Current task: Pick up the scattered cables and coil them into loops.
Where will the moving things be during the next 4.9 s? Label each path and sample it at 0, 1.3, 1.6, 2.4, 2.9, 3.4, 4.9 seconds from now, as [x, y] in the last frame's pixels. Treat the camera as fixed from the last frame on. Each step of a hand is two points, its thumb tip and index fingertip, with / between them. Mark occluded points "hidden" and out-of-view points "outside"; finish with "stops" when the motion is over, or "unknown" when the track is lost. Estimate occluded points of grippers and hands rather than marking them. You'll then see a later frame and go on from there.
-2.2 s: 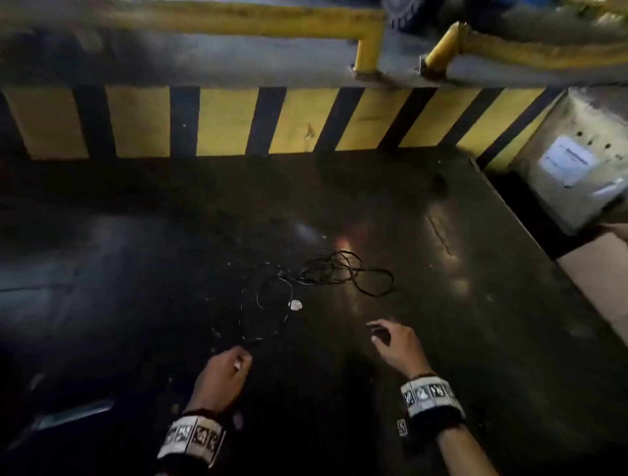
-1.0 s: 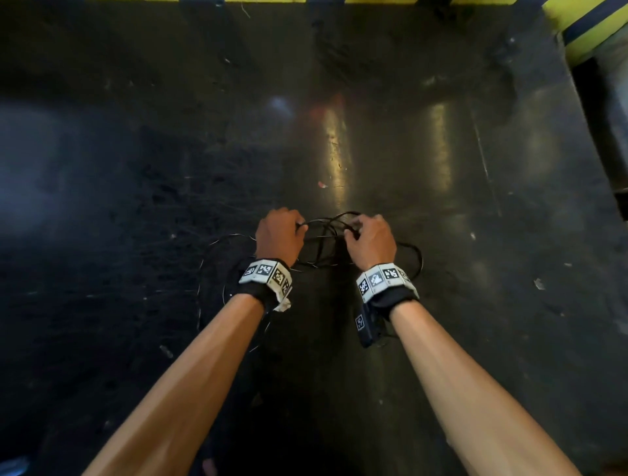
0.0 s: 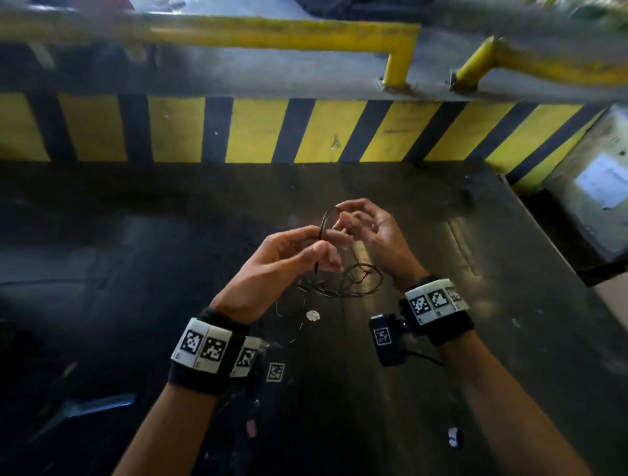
black cable: [336, 273] [340, 271] [328, 256] [354, 275] [313, 271] [346, 279] [288, 225]
left hand: [322, 247]/[341, 240] [340, 249]/[372, 237] [321, 224]/[351, 207] [356, 259]/[378, 253] [298, 233]/[325, 222] [349, 260]/[372, 257] [272, 201]/[304, 186]
right hand: [341, 217]/[337, 213] [350, 180]/[356, 174] [338, 249]/[327, 253] [376, 183]/[377, 199] [332, 321]/[333, 350] [375, 218]/[375, 239] [296, 288]/[310, 317]

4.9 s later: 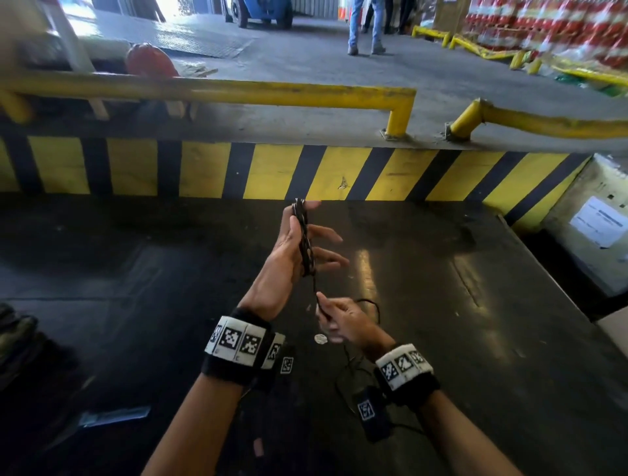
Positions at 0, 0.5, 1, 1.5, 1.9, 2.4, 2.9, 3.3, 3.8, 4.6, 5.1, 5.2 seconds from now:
black cable: [305, 240] [328, 274] [330, 217] [345, 250] [369, 264] [328, 232] [373, 287] [318, 227] [343, 303] [295, 273] [319, 298] [312, 291]
left hand: [295, 217]/[320, 207] [329, 255]/[344, 255] [324, 192]/[350, 182] [346, 234]/[361, 228] [363, 246]/[392, 238] [328, 217]/[341, 204] [369, 275]/[393, 265] [310, 208]/[327, 192] [342, 287]/[360, 274] [300, 262]/[304, 244] [309, 275]/[340, 269] [299, 267]/[338, 267]
right hand: [310, 295]/[321, 322] [354, 223]/[362, 238] [335, 267]/[332, 291] [380, 227]/[382, 247] [378, 214]/[379, 247] [356, 293]/[364, 330] [369, 210]/[380, 239] [331, 321]/[330, 349] [372, 213]/[378, 240] [308, 312]/[319, 334] [327, 244]/[325, 258] [323, 249]/[315, 257]

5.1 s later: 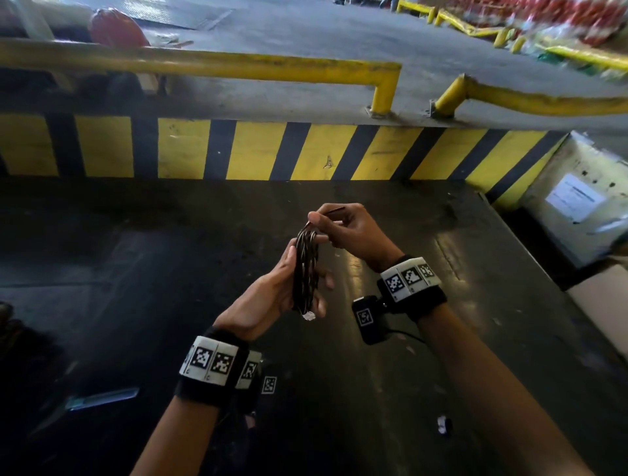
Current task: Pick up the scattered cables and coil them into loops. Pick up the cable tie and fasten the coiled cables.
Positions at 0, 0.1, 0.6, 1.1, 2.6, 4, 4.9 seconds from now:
black cable: [305, 270] [297, 263] [292, 255] [302, 248] [398, 397] [359, 378] [322, 311]
black velcro cable tie: [444, 425] [444, 425] hidden hidden hidden [392, 330] [332, 266]
left hand: [294, 246]/[326, 240] [284, 239]/[323, 238] [275, 230]/[312, 223] [288, 226]/[321, 222] [393, 368]/[393, 366] [354, 353]/[356, 349] [318, 287]/[313, 284]
right hand: [312, 216]/[310, 230] [308, 221]/[300, 230] [311, 237]/[299, 228] [322, 238]/[311, 227] [418, 380]/[412, 373] [387, 332]/[391, 323] [334, 275]/[328, 268]

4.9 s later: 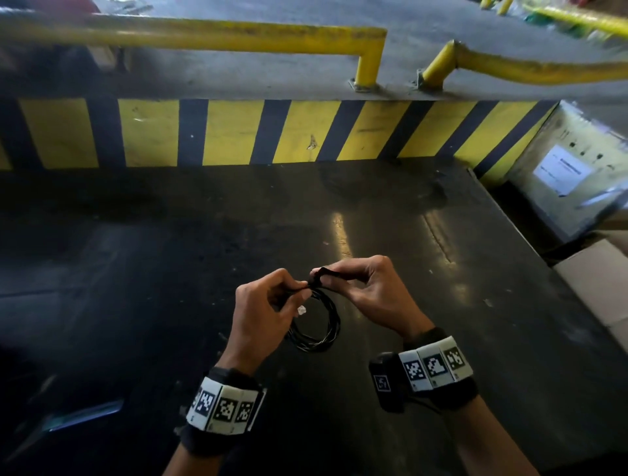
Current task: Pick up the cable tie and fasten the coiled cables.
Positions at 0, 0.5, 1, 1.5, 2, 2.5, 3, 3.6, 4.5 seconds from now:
black cable: [313, 320] [323, 318] [331, 326] [344, 334] [353, 341] [362, 331] [386, 266] [388, 270] [400, 329]
black velcro cable tie: [322, 276] [331, 275] [331, 283] [340, 296] [350, 304] [356, 297] [357, 255] [366, 282] [415, 352]
left hand: [307, 294]/[302, 292] [314, 289]/[310, 289] [325, 295]/[319, 295] [330, 298]/[323, 305] [334, 302]/[330, 311] [343, 296]/[341, 300] [364, 276]/[350, 262] [366, 263]/[363, 261] [390, 324]/[398, 295]
right hand: [325, 280]/[318, 272] [329, 278]/[331, 270] [342, 273]/[330, 280] [354, 322]/[337, 287] [349, 310]/[345, 293] [361, 298]/[363, 284] [406, 261]/[412, 252] [406, 266]/[409, 245] [421, 324]/[422, 311]

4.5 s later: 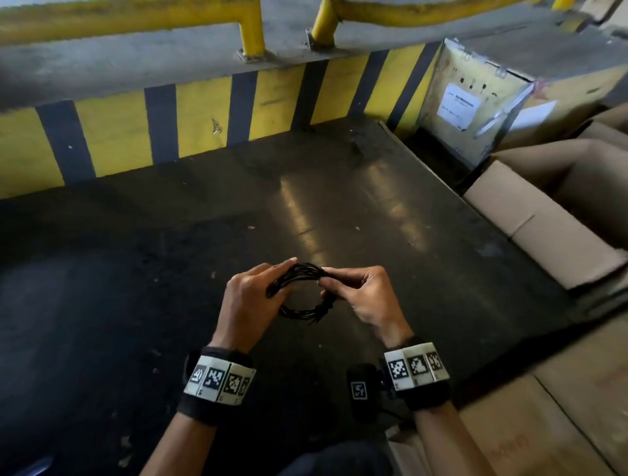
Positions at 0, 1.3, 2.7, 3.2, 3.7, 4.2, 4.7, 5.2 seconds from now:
black cable: [304, 292] [301, 345] [270, 350] [270, 355] [273, 351] [274, 354] [274, 347] [276, 354]
black velcro cable tie: [322, 309] [319, 356] [290, 367] [291, 370] [294, 366] [295, 366] [296, 360] [296, 369]
black velcro cable tie: hidden [399, 340] [271, 312] [268, 313] [272, 314] [285, 304] [283, 319] [267, 319]
left hand: [295, 290]/[296, 260] [291, 331]/[289, 333] [255, 338]/[258, 320] [258, 340]/[246, 337] [260, 337]/[253, 340] [260, 340]/[252, 344] [256, 333]/[247, 339] [262, 339]/[253, 342]
right hand: [323, 281]/[321, 269] [395, 334]/[397, 330] [277, 314]/[276, 308] [274, 314]/[269, 316] [283, 308]/[274, 314] [297, 297]/[288, 297] [289, 315]/[289, 308] [282, 311]/[269, 311]

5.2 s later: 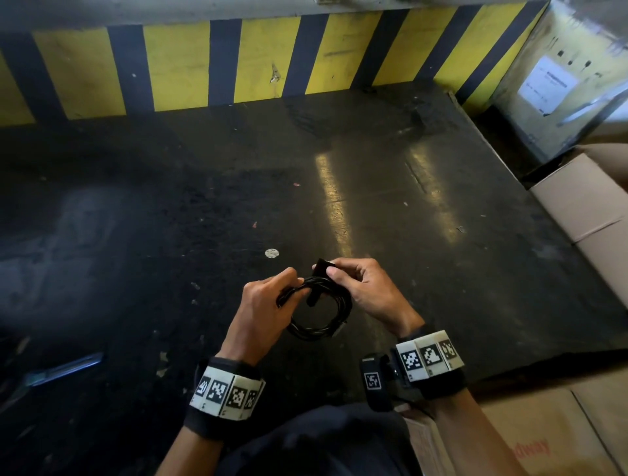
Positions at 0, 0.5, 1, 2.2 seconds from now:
black cable: [319, 308] [318, 311] [317, 323] [271, 249]
black velcro cable tie: [337, 327] [337, 333] [327, 346] [254, 256]
black velcro cable tie: [320, 272] [322, 286] [327, 289] [291, 248]
left hand: [307, 291]/[299, 292] [298, 292]/[304, 281] [302, 297]/[308, 289] [251, 253]/[252, 269]
right hand: [330, 269]/[317, 266] [314, 302]/[315, 276] [318, 289]/[326, 291] [289, 249]/[294, 249]

